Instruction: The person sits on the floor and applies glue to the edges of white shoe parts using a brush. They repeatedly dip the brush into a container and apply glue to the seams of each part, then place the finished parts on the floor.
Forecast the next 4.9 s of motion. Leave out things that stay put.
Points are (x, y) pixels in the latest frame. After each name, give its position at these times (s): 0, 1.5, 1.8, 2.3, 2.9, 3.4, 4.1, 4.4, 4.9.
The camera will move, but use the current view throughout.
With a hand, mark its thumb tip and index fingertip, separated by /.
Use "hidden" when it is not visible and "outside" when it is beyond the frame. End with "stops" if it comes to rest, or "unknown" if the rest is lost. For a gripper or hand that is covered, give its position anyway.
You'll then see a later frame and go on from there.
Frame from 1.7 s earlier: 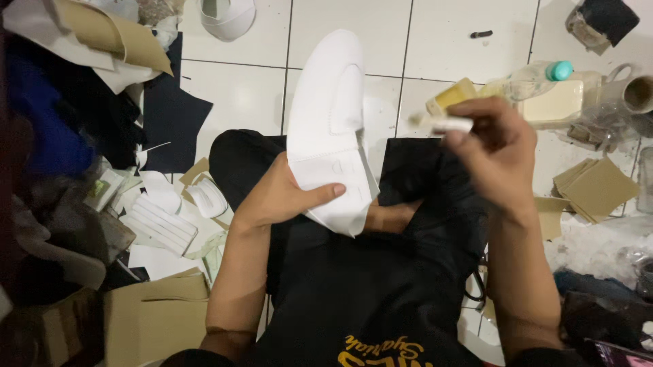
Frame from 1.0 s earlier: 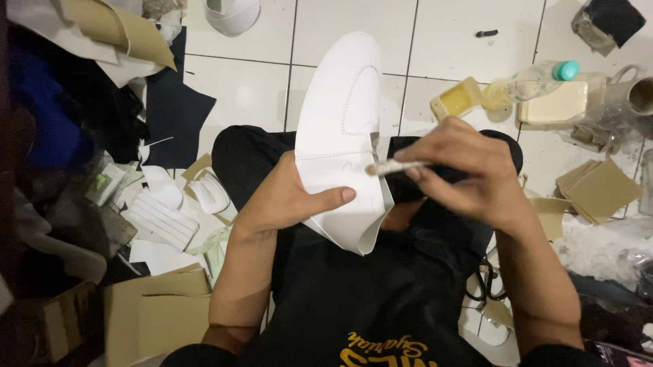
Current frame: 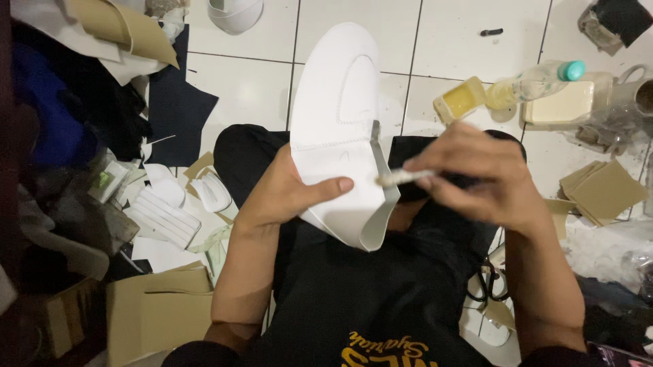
small glue brush with white handle: (405, 177) (476, 155) (478, 128) (463, 103) (458, 118) (456, 121) (447, 151) (439, 152) (441, 144)
white shoe upper: (339, 135) outside outside stops
white shoe upper: hidden (344, 136) (344, 136) (346, 133) (335, 112) (313, 116) (363, 161) (362, 166) (362, 170)
left hand: (351, 192)/(356, 148) (312, 12)/(317, 25) (313, 72)/(299, 76) (352, 146)/(315, 134) (337, 103)/(312, 109) (299, 116)/(304, 91) (376, 168)/(387, 148) (368, 169)/(389, 152) (363, 166)/(388, 152)
right hand: (420, 191)/(411, 178) (483, 164)/(481, 156) (484, 138)/(487, 133) (459, 110)/(464, 107) (459, 126)/(466, 134) (456, 125)/(463, 139) (455, 164)/(463, 149) (449, 162)/(451, 151) (450, 153)/(452, 144)

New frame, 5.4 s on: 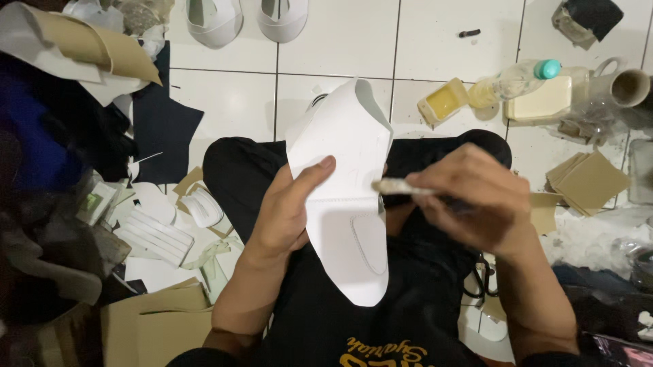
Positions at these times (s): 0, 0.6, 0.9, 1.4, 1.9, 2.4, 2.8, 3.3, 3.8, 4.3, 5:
small glue brush with white handle: (402, 188) (393, 200) (419, 204) (391, 242) (415, 169) (395, 171) (390, 178) (417, 225) (381, 224) (419, 159) (396, 169)
white shoe upper: (342, 190) (338, 188) (338, 187) (348, 206) (360, 164) (352, 175) (353, 177) (354, 187) (354, 151) (351, 144) (351, 145)
left hand: (329, 160)/(355, 160) (329, 150)/(357, 145) (327, 153)/(359, 139) (340, 143)/(362, 144) (335, 191)/(352, 182) (332, 188)/(347, 189) (325, 185)/(337, 187) (304, 195)/(313, 177) (267, 145)/(347, 149) (342, 166)/(353, 147) (345, 166)/(360, 163)
right hand: (417, 200)/(409, 195) (412, 216)/(404, 210) (436, 215)/(436, 201) (394, 247)/(386, 241) (421, 180)/(418, 167) (403, 175)/(395, 172) (405, 180)/(398, 186) (438, 230)/(427, 232) (395, 226)/(377, 227) (428, 163)/(429, 159) (404, 176)/(404, 167)

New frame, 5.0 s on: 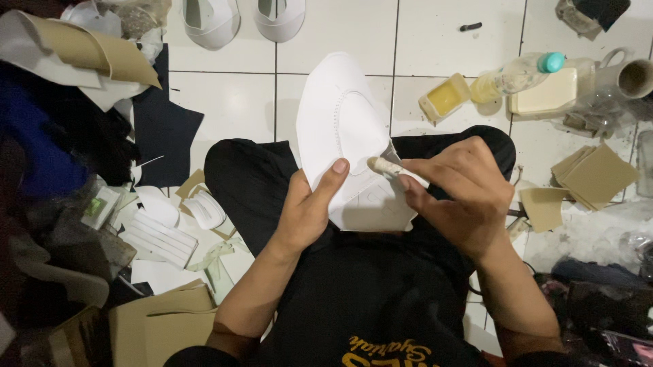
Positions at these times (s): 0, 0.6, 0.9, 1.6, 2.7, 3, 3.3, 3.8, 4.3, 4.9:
small glue brush with white handle: (396, 170) (412, 168) (396, 162) (394, 167) (387, 167) (386, 175) (385, 181) (390, 211) (414, 197) (465, 182)
white shoe upper: (349, 148) (348, 159) (349, 141) (352, 165) (346, 148) (349, 154) (348, 154) (338, 154) (338, 145) (334, 70)
left hand: (344, 169)/(360, 164) (348, 176)/(359, 164) (351, 163)/(352, 176) (351, 169)/(350, 185) (356, 178)/(364, 168) (356, 181)/(369, 160) (353, 181)/(366, 165) (334, 168)/(351, 152) (332, 165)/(346, 147) (330, 88)/(325, 86)
right hand: (404, 177)/(404, 169) (418, 180)/(419, 170) (408, 175)/(412, 168) (417, 182)/(402, 177) (406, 170)/(393, 164) (404, 179)/(392, 171) (405, 182)/(394, 177) (417, 217)/(400, 211) (427, 194)/(430, 196) (477, 189)/(469, 182)

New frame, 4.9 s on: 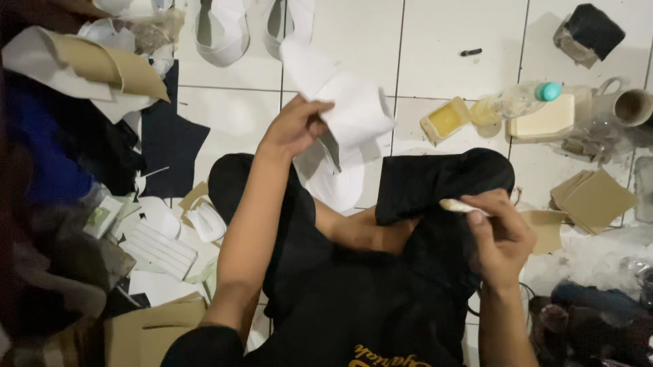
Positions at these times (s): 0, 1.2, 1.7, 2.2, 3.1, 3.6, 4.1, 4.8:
small glue brush with white handle: (464, 208) (457, 190) (455, 123) (465, 117) (445, 138) (468, 124) (422, 193) (398, 214)
white shoe upper: (339, 94) (348, 13) (351, 35) stops
white shoe upper: (337, 175) (337, 175) (337, 175) (334, 167) (329, 167) (327, 173) (340, 201) (343, 204)
left hand: (335, 111)/(330, 109) (337, 68)/(342, 62) (334, 97)/(329, 77) (342, 167)/(304, 157) (308, 141)/(315, 135) (331, 169)/(343, 148) (342, 212)/(354, 188) (339, 195)/(352, 175)
right hand: (476, 215)/(468, 208) (465, 194)/(454, 191) (453, 133)/(461, 129) (461, 125)/(470, 126) (447, 141)/(456, 154) (474, 136)/(486, 132) (426, 203)/(430, 190) (403, 220)/(400, 213)

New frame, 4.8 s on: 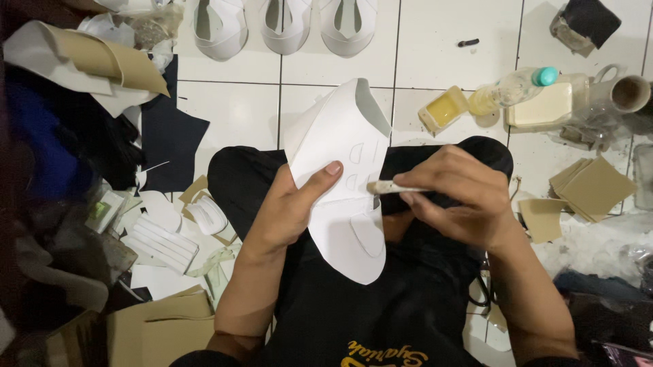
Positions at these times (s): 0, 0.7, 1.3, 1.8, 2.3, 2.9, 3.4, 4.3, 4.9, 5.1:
small glue brush with white handle: (396, 188) (412, 154) (422, 179) (399, 189) (398, 193) (393, 193) (394, 198) (377, 200) (418, 157) (409, 157)
white shoe upper: (342, 181) (344, 196) (354, 190) (346, 181) (350, 185) (355, 190) (356, 192) (354, 151) (356, 157) (355, 159)
left hand: (338, 171)/(350, 153) (342, 174)/(353, 157) (351, 194)/(358, 166) (349, 153)/(340, 173) (351, 150)/(348, 166) (354, 147)/(350, 154) (352, 148)/(349, 149) (339, 202)/(356, 152) (324, 194)/(341, 147) (324, 196)/(343, 152)
right hand: (402, 194)/(398, 187) (418, 161)/(418, 149) (422, 190)/(423, 175) (409, 191)/(402, 184) (401, 190)/(394, 193) (402, 196)/(395, 196) (401, 202)/(393, 201) (386, 198)/(376, 195) (423, 168)/(426, 157) (419, 167)/(417, 160)

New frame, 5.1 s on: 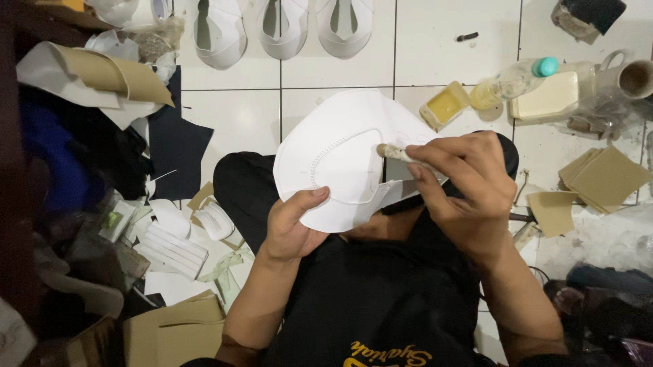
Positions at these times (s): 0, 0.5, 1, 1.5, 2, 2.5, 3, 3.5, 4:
small glue brush with white handle: (402, 154) (386, 177) (394, 194) (358, 235) (439, 97) (447, 107) (448, 125) (412, 167) (395, 169)
white shoe upper: (352, 159) (344, 165) (347, 169) (338, 161) (312, 126) (324, 141) (325, 137) (344, 144) (350, 156)
left hand: (323, 197)/(340, 152) (308, 182)/(337, 149) (305, 165)/(344, 144) (298, 125)/(337, 123) (313, 146)/(316, 142) (321, 162)/(321, 157) (326, 154)/(326, 157) (344, 181)/(337, 202) (348, 188)/(319, 215)
right hand: (412, 164)/(411, 157) (407, 184)/(396, 181) (407, 202)/(403, 186) (373, 238)/(356, 237) (441, 105)/(442, 96) (446, 114)/(450, 110) (442, 131)/(454, 132) (416, 176)/(417, 165) (405, 175)/(405, 168)

